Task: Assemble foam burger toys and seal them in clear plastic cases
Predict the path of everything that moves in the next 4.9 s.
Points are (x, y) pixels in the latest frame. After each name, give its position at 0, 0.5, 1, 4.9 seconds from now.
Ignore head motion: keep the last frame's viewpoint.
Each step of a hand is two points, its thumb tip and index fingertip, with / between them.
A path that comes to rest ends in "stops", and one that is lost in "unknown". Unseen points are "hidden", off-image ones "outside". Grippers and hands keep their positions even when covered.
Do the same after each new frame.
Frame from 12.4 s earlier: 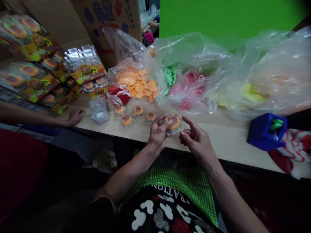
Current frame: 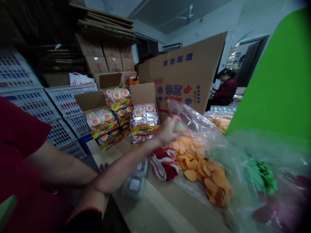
left hand: (184, 135)/(182, 124) (153, 107)/(151, 104) (166, 117)/(164, 115) (174, 167)/(173, 160)

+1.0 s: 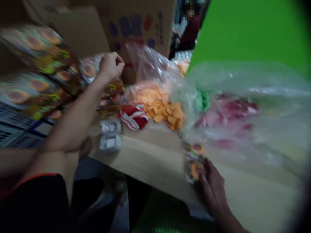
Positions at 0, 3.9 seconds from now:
red and white cloth: (134, 116) (138, 121)
left hand: (125, 68)/(124, 67) (146, 119)/(143, 114)
right hand: (204, 179)/(210, 160) (195, 178)/(195, 161)

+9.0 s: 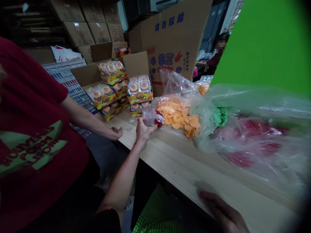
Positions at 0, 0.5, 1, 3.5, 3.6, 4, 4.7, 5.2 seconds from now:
empty clear plastic case: (148, 116) (218, 188) (212, 182) (249, 212) (251, 213) outside stops
empty clear plastic case: hidden hidden (194, 170) (274, 223) stops
empty clear plastic case: hidden hidden hidden (189, 166) (189, 166) (221, 188) (238, 195) (238, 195)
empty clear plastic case: hidden hidden hidden (146, 127) (147, 127) (196, 170) (206, 172) (211, 175)
left hand: (158, 126)/(148, 121) (219, 173)/(200, 159) (189, 149)/(180, 145) (150, 131)/(139, 122) (150, 131)/(139, 121) (191, 163)/(175, 146) (152, 131)/(142, 122) (153, 134)/(143, 126)

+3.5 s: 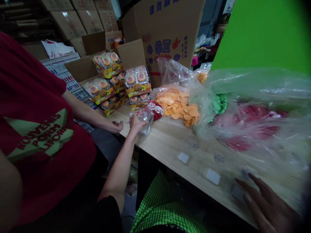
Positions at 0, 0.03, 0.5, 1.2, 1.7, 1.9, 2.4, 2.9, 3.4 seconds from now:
empty clear plastic case: (241, 186) (242, 187) (310, 215) stops
empty clear plastic case: (187, 152) (187, 152) (216, 168) (229, 172) stops
empty clear plastic case: (144, 118) (144, 118) (193, 155) (201, 155) (205, 157) (205, 157) hidden hidden hidden
empty clear plastic case: hidden hidden (178, 142) (178, 146) (181, 146) (185, 149) hidden hidden hidden
empty clear plastic case: hidden hidden hidden (145, 115) (144, 115) (153, 125) (184, 143) (189, 148) (188, 146)
left hand: (148, 122)/(137, 114) (148, 122)/(137, 113) (188, 149)/(173, 135) (150, 122)/(140, 114) (151, 124)/(141, 117) (162, 129)/(153, 123) (183, 141)/(180, 138) (199, 155)/(191, 143) (198, 150)/(190, 139)
right hand: (245, 196)/(235, 179) (245, 196)/(235, 179) (216, 181)/(210, 170) (190, 175)/(183, 160) (178, 167)/(175, 155) (182, 165)/(178, 153) (181, 148)/(190, 132) (194, 152)/(191, 142) (196, 152)/(190, 144)

